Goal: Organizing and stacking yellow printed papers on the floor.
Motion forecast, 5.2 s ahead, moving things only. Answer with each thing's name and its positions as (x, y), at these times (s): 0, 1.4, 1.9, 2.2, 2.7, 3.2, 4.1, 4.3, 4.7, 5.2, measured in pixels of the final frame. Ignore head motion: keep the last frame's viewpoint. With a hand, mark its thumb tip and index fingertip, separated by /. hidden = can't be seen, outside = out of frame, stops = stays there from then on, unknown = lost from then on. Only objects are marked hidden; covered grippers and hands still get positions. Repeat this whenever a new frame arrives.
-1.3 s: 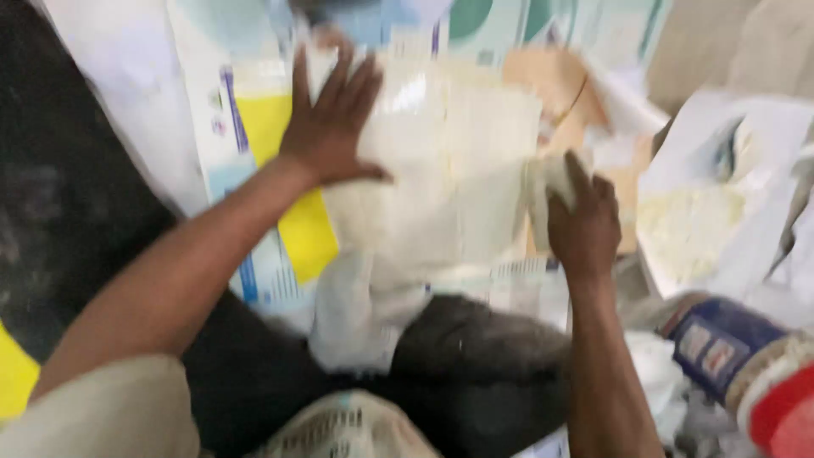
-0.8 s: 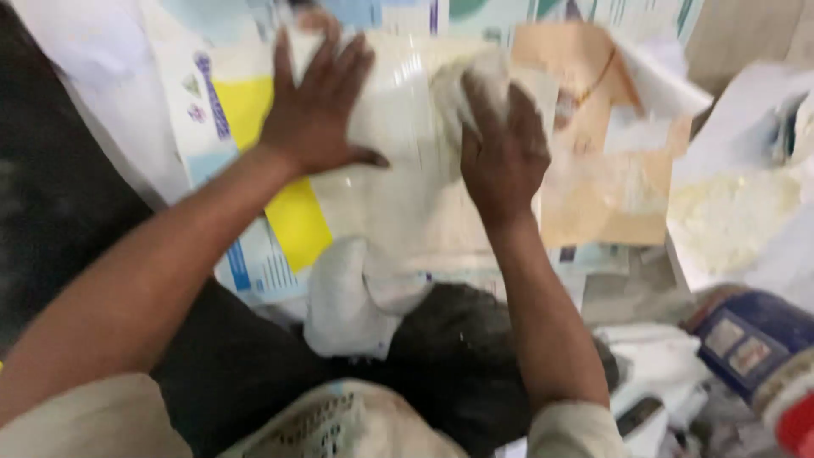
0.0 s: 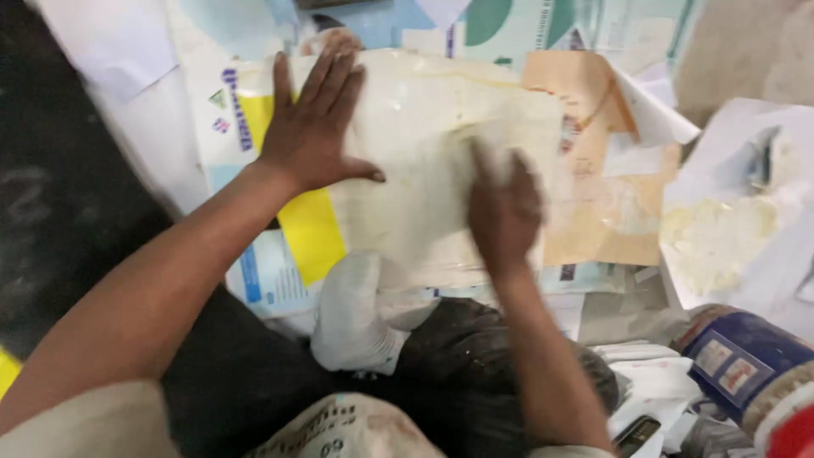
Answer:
pale worn rubbing block: (476, 165) (563, 123) (590, 118) (401, 170) (446, 217) (486, 248) (439, 249) (576, 255) (573, 220) (579, 233)
left hand: (379, 180)/(359, 66) (375, 199)/(348, 92) (378, 195)/(356, 85) (373, 196)/(352, 94) (380, 174)/(350, 101) (369, 174)/(356, 72) (371, 203)/(349, 95) (371, 197)/(348, 88) (371, 190)/(338, 85) (378, 175)/(350, 88)
right hand: (490, 175)/(488, 137) (547, 142)/(537, 112) (558, 140)/(560, 105) (437, 198)/(455, 160) (455, 245)/(431, 215) (503, 246)/(477, 224) (450, 268)/(472, 240) (537, 248)/(565, 226) (546, 220)/(579, 188) (384, 326)/(391, 298)

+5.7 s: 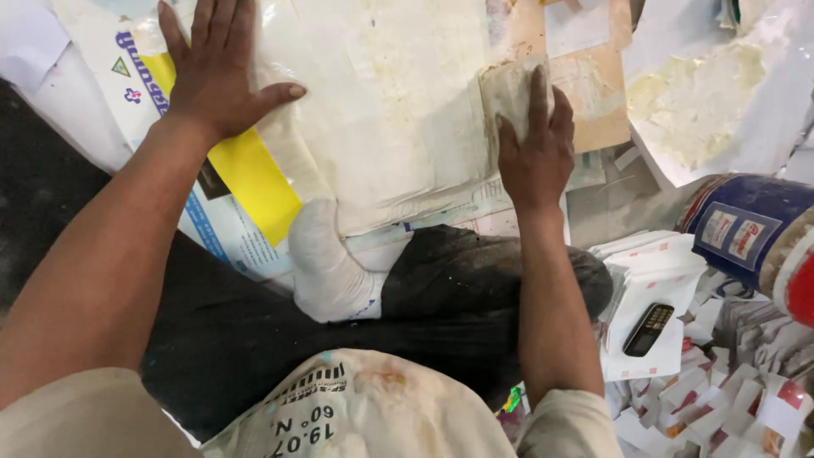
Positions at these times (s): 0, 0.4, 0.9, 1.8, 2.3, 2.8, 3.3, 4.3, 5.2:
pale worn rubbing block: (516, 112) (470, 145) (349, 22) outside (574, 12) stops
broad glossy sheets with yellow strip: (343, 108) (343, 108) (343, 108) (343, 108) (321, 135) outside outside outside outside
fanned stack of yellow and white printed sheets: hidden hidden hidden hidden hidden (308, 88) (308, 88) (404, 61) (227, 175)
left hand: (298, 96)/outside (278, 103)/(229, 6) (261, 39)/(259, 3) (279, 39)/outside (250, 58)/(252, 25) outside outside (362, 100)/(374, 69) outside
right hand: (509, 118)/(553, 76) (463, 156)/(479, 119) (351, 45)/outside (474, 2)/outside (420, 230)/(429, 203) (404, 225)/(403, 201) (385, 208)/(390, 168) (440, 150)/(445, 133) (329, 111)/(326, 66)

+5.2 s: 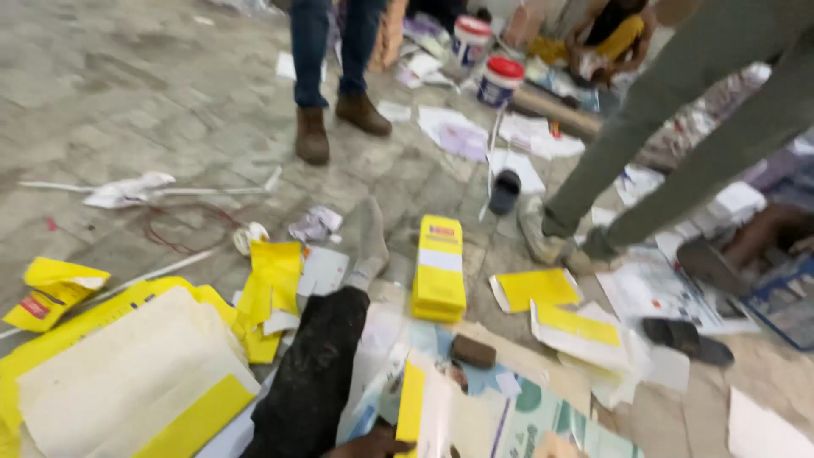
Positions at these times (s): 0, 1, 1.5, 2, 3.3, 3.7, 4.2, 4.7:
fanned stack of yellow and white printed sheets: (439, 417) (457, 422) (445, 401) (447, 435) (445, 389) (439, 409) (425, 388) (450, 435)
left hand: (416, 317)/(420, 299) (421, 429)/(414, 418) (415, 404)/(416, 403) (411, 437)/(418, 415) (398, 400)/(400, 397) (404, 420)/(403, 412) (403, 397)/(406, 388) (419, 448)/(426, 429)
right hand: (445, 445)/(454, 424) outside/(513, 457) outside outside/(484, 454) outside/(493, 445) outside outside outside/(474, 457)

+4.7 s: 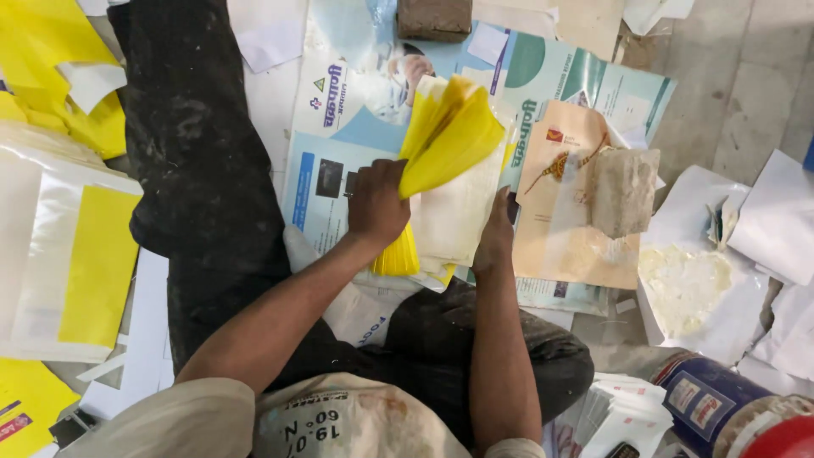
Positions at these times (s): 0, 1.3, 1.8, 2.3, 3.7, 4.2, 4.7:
fanned stack of yellow and white printed sheets: (439, 178) (438, 181) (422, 152) (383, 146) (443, 173) (333, 148) (360, 153)
folded yellow envelopes with white ends: (494, 164) (494, 164) (494, 164) (494, 164) hidden (465, 174) (455, 201)
left hand: (404, 188)/(411, 164) (392, 179)/(389, 163) (380, 156)/(385, 143) (368, 161)/(369, 144) (400, 192)/(408, 163) (309, 145)/(311, 117) (314, 147)/(326, 117)
right hand: (507, 188)/(476, 175) (522, 202)/(504, 181) (508, 213)/(498, 202) (483, 202)/(468, 184) (505, 212)/(496, 191) (488, 195)/(478, 172) (410, 257)/(413, 246)

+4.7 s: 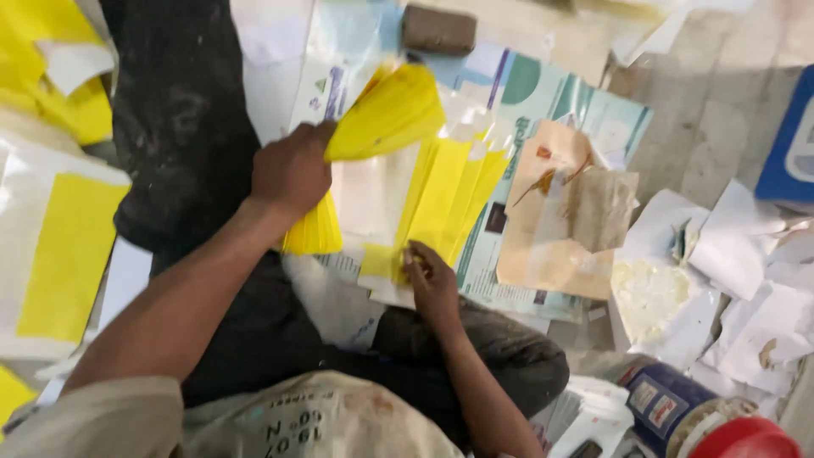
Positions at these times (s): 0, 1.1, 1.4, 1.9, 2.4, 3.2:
fanned stack of yellow and white printed sheets: (360, 155) (363, 147) (360, 152) (364, 152) (398, 148) (425, 179)
folded yellow envelopes with white ends: (448, 204) (422, 207) (450, 202) (438, 212) hidden hidden
left hand: (315, 147)/(328, 118) (320, 145)/(330, 118) (319, 145)/(328, 119) (315, 145)/(329, 118) (342, 157)/(342, 130) (387, 186)/(385, 164)
right hand: (401, 257)/(403, 248) (428, 184)/(427, 181) (477, 201)/(449, 181) (455, 202)/(442, 200) (478, 194)/(488, 177) (520, 202)/(499, 176)

